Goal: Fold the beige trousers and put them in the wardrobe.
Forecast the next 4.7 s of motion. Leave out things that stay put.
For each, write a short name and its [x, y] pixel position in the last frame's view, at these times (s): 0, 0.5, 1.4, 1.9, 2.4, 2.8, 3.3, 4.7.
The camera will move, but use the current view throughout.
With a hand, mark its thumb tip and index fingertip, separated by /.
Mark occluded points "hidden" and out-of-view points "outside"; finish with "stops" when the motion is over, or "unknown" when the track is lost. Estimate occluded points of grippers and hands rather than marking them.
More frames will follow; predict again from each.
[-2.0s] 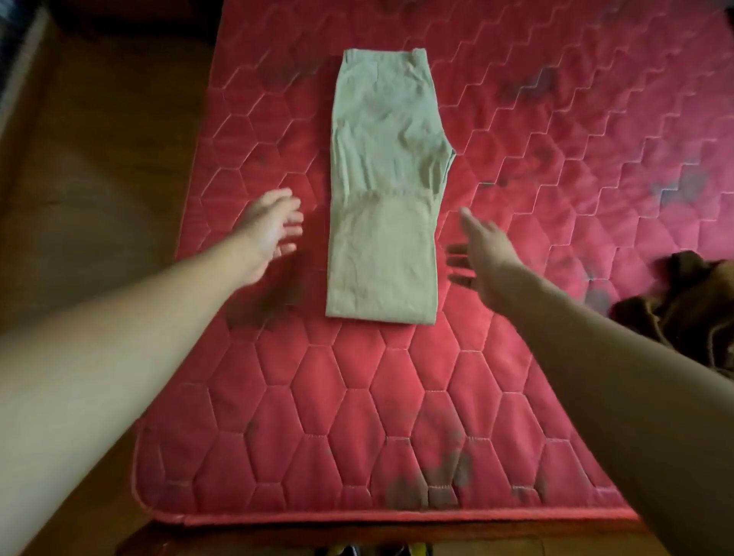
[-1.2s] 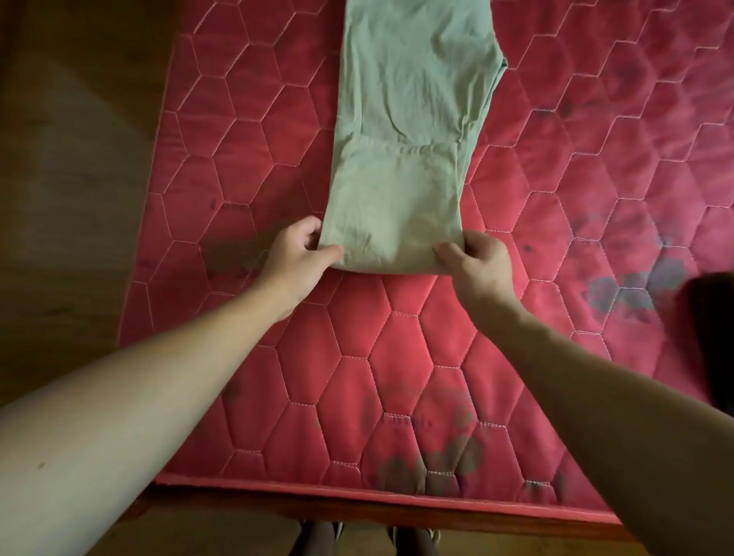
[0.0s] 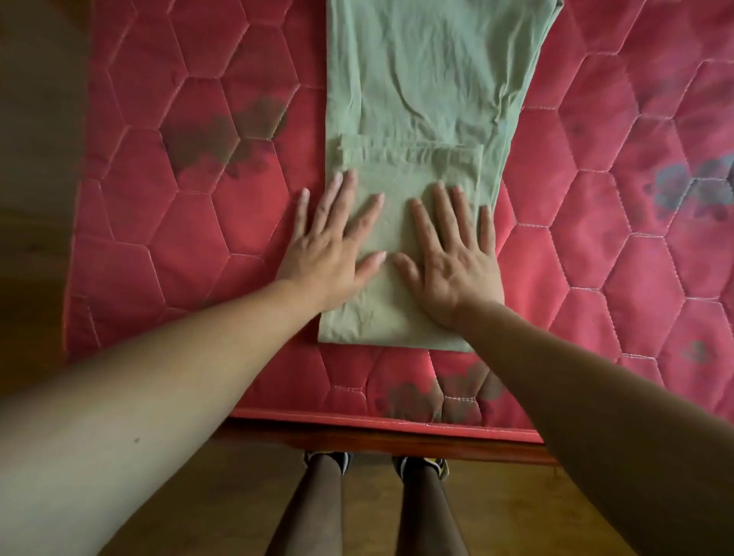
beige trousers: [415, 132] [415, 132] [426, 50] [428, 21] [426, 99] [424, 119] [424, 119] [423, 109]
left hand: [379, 256]/[376, 196] [381, 206]/[369, 144] [352, 99]/[352, 66] [340, 183]/[320, 161] [342, 285]/[329, 292] [366, 276]/[355, 210] [399, 132]/[396, 67] [356, 220]/[325, 168]
right hand: [399, 254]/[420, 204] [409, 193]/[436, 136] [493, 96]/[496, 90] [466, 173]/[479, 173] [451, 298]/[455, 290] [416, 281]/[441, 221] [435, 125]/[465, 66] [473, 179]/[480, 170]

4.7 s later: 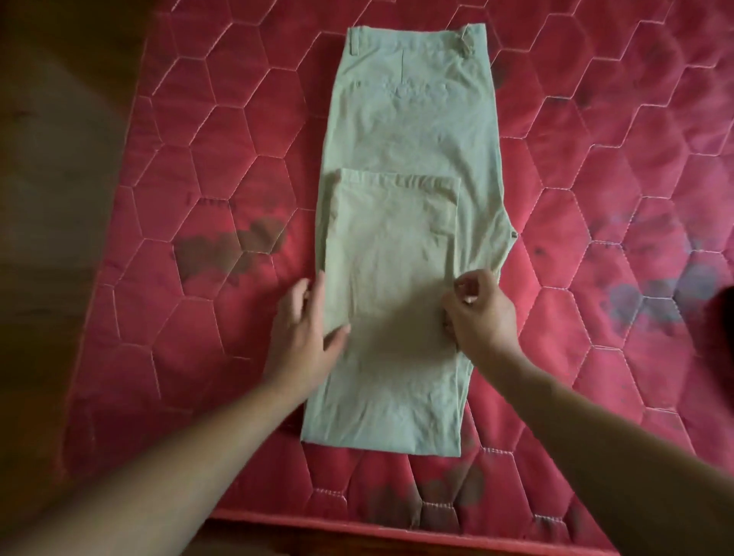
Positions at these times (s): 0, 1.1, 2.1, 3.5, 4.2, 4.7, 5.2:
beige trousers: [401, 241] [398, 317] [397, 299] stops
left hand: [343, 325]/[316, 279] [312, 489]/[289, 500] [341, 188]/[337, 195] [357, 374]/[337, 310] [394, 218]/[376, 160] [393, 196]/[379, 144] [362, 376]/[353, 324]
right hand: [447, 295]/[453, 287] [443, 493]/[451, 486] [447, 215]/[450, 217] [423, 369]/[451, 316] [404, 204]/[430, 159] [407, 190]/[435, 148] [395, 376]/[406, 324]

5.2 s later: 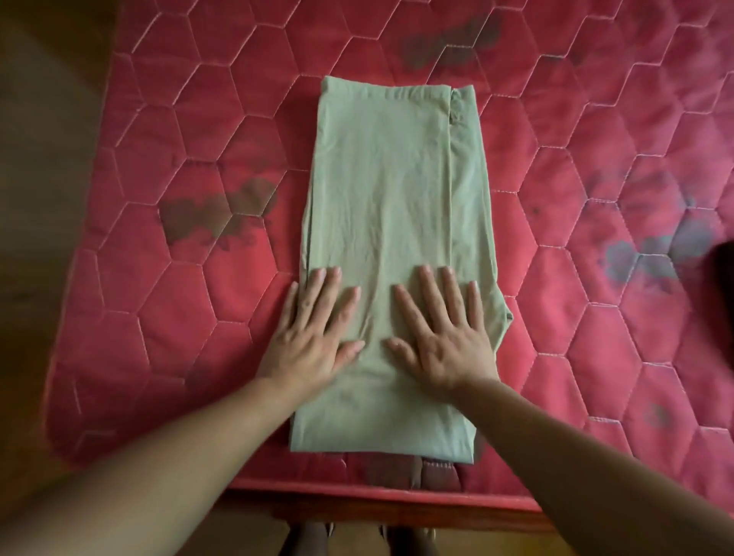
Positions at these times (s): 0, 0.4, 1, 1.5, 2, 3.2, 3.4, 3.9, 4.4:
beige trousers: [396, 264] [396, 264] [397, 257] [402, 207] [403, 165] [401, 166] [397, 192] [395, 220] [394, 216]
left hand: [359, 340]/[349, 287] [347, 462]/[353, 382] [291, 408]/[307, 380] [329, 207]/[329, 197] [322, 157]/[328, 138] [326, 159]/[312, 142] [320, 182]/[309, 175] [315, 227]/[318, 210] [315, 181]/[294, 135]
right hand: [393, 337]/[403, 287] [416, 473]/[408, 395] [467, 441]/[447, 390] [474, 229]/[472, 256] [471, 118]/[464, 130] [472, 205]/[458, 197] [468, 226]/[456, 213] [483, 252]/[488, 262] [483, 223]/[482, 207]

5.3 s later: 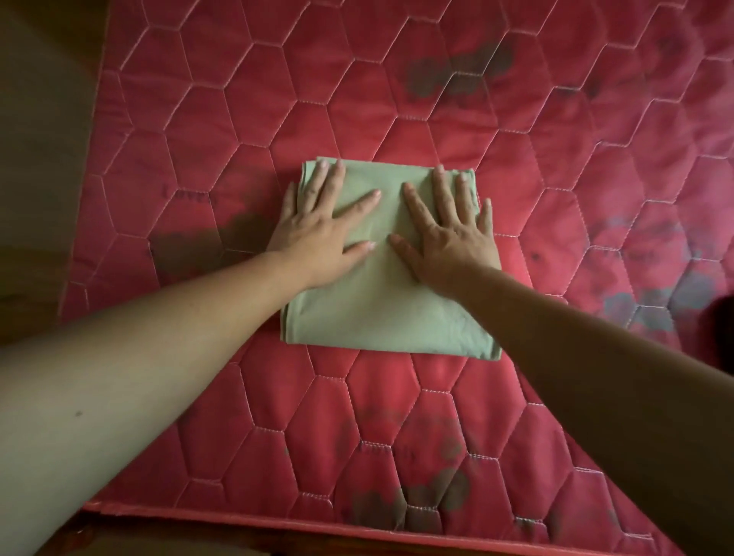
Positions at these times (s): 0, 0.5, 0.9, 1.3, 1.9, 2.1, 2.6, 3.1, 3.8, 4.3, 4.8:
beige trousers: [388, 264] [388, 264] [388, 264] [388, 264] [368, 381] [369, 389] hidden hidden hidden hidden hidden
left hand: [373, 241]/[376, 187] [356, 302]/[355, 247] [367, 217]/[365, 158] [340, 237]/[309, 179] [320, 309]/[292, 305] [291, 277]/[246, 269] unknown
right hand: [397, 231]/[413, 183] [392, 297]/[414, 243] [385, 226]/[409, 173] [426, 239]/[464, 201] [431, 352]/[421, 354] [484, 346]/[455, 356] unknown

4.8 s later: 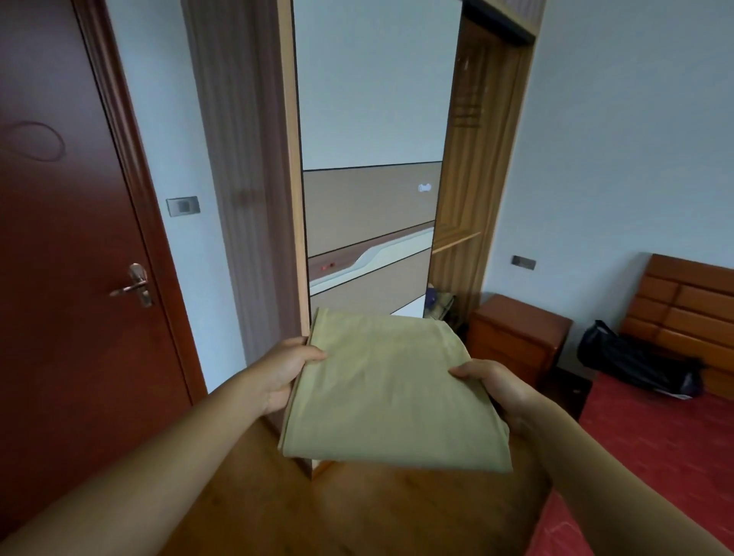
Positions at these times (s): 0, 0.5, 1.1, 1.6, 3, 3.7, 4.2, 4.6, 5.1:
beige trousers: [390, 392] [420, 312] [465, 254] [492, 230] [466, 206] [445, 190] [443, 206] [437, 225] [434, 230]
left hand: [324, 360]/[334, 354] [376, 289]/[385, 287] [435, 235]/[439, 236] [468, 216]/[471, 217] [446, 208]/[446, 202] [432, 193]/[427, 194] [435, 210]/[425, 210] [431, 231]/[420, 230] [427, 238]/[415, 233]
right hand: [453, 373]/[441, 378] [462, 302]/[464, 300] [498, 249]/[496, 250] [519, 223]/[524, 223] [482, 204]/[473, 204] [452, 186]/[443, 191] [447, 205]/[437, 206] [440, 225]/[435, 223] [438, 232]/[435, 229]

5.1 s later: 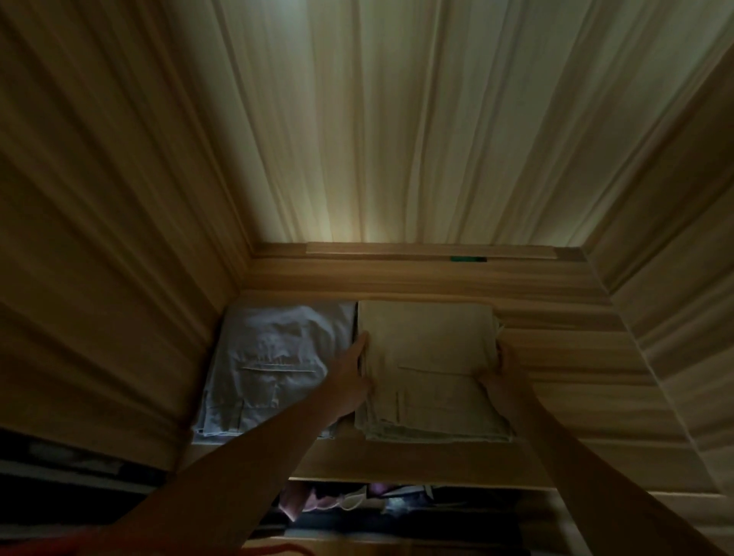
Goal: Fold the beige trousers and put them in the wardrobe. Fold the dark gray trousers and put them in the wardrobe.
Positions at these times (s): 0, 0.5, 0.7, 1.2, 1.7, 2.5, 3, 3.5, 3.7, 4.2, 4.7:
left hand: [370, 380]/[363, 332] [402, 357]/[395, 314] [408, 362]/[391, 322] [406, 372]/[390, 330] [314, 448]/[318, 409] outside unknown
right hand: [474, 367]/[496, 339] [444, 352]/[459, 320] [439, 356]/[447, 327] [439, 357]/[449, 329] [344, 436]/[342, 412] unknown

